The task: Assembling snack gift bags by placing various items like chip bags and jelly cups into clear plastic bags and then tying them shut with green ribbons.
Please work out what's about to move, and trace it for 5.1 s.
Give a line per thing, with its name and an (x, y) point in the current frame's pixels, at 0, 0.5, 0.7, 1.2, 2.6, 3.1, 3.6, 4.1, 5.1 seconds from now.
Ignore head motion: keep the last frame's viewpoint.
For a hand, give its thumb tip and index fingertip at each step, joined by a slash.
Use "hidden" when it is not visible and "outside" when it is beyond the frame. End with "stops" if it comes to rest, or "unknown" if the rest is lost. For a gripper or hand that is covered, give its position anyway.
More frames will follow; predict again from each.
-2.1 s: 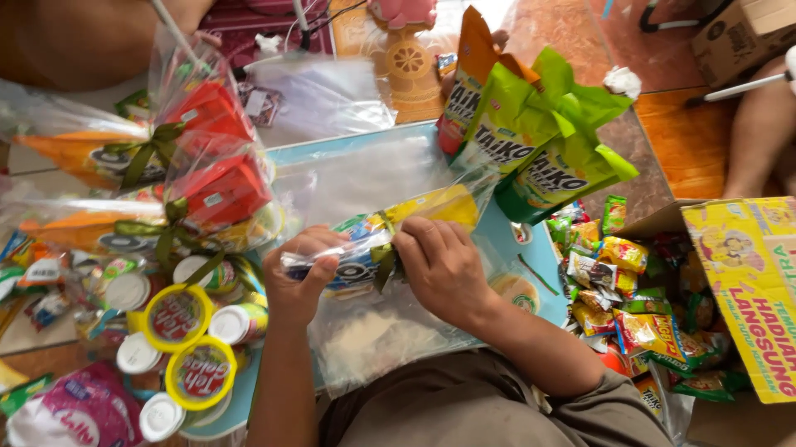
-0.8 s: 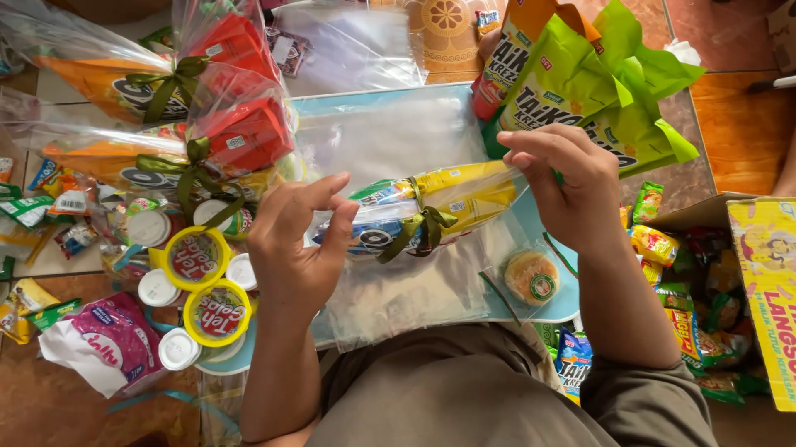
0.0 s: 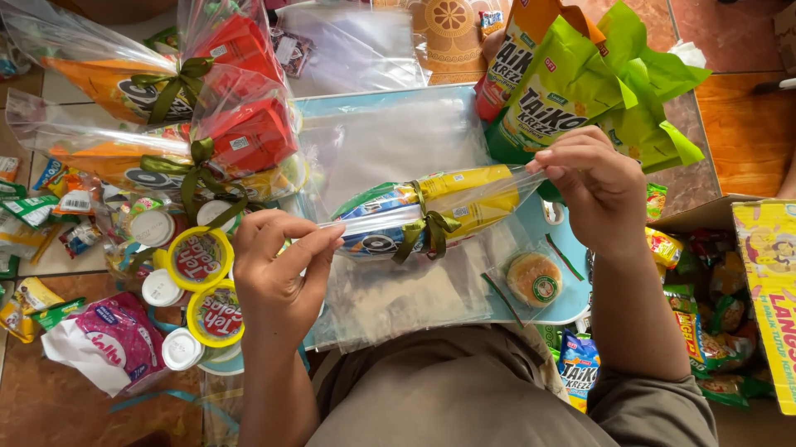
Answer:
clear snack gift bag with blue and yellow packets and green bow: (425, 215) (426, 211) (426, 211) (420, 217) (411, 211) stops
left hand: (338, 229)/(345, 226) (334, 228)/(339, 229) (336, 230)/(335, 230) (372, 239)/(344, 203) (417, 234)/(408, 209) (415, 214)/(418, 214) (415, 210)/(415, 213) (434, 222)/(428, 221) (393, 226)/(386, 221)
right hand: (544, 162)/(535, 154) (552, 149)/(527, 172) (545, 157)/(526, 171) (518, 179)/(524, 149) (410, 242)/(432, 245) (431, 232)/(429, 229) (446, 253)/(445, 259) (460, 240)/(452, 216) (419, 222)/(409, 208)

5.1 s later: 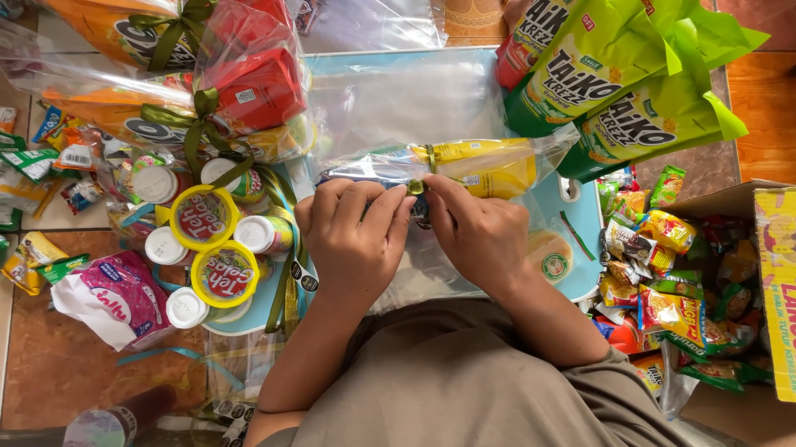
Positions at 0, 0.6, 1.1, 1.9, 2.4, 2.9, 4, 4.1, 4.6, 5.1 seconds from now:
clear snack gift bag with blue and yellow packets and green bow: (430, 176) (432, 177) (433, 177) (438, 185) (429, 178) (425, 163) (423, 157) (421, 155) (422, 161) (426, 164)
left hand: (413, 191)/(405, 186) (418, 190)/(407, 195) (414, 185)/(409, 188) (384, 188)/(353, 170) (483, 177)/(476, 174) (470, 145)/(465, 144) (460, 135)/(457, 127) (458, 135)/(455, 127) (458, 142)/(454, 134) (457, 147)/(456, 142)
right hand: (439, 191)/(429, 175) (439, 198)/(428, 191) (440, 196)/(430, 196) (581, 172)/(612, 145) (557, 154)/(562, 117) (555, 119)/(547, 107) (558, 98)/(585, 88) (556, 104)/(574, 103) (545, 119)/(536, 112) (536, 125)/(537, 116)

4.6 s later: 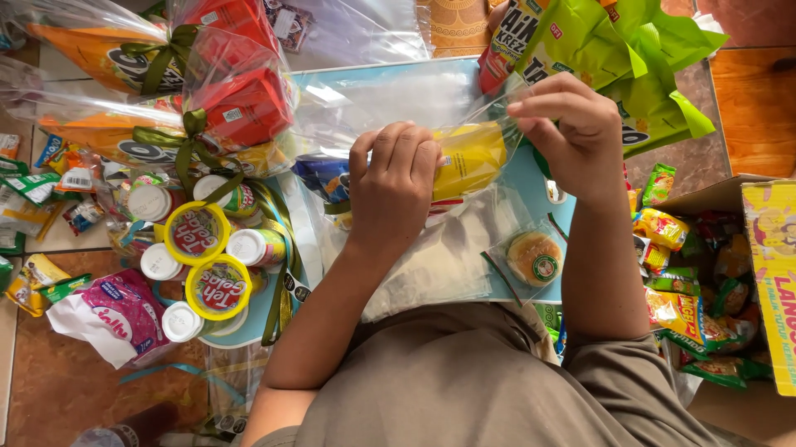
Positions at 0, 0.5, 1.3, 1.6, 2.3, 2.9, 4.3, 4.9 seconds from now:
left hand: (438, 150)/(434, 142) (438, 155)/(435, 150) (441, 168)/(443, 159) (441, 171)/(444, 153) (437, 169)/(439, 164) (441, 177)/(448, 153) (441, 178)/(446, 157) (442, 183)/(450, 160)
right hand: (522, 123)/(512, 118) (513, 130)/(512, 122) (484, 139)/(493, 138) (464, 147)/(466, 145) (510, 129)/(503, 128) (535, 128)/(525, 131) (550, 127)/(546, 130) (537, 126)/(535, 128)

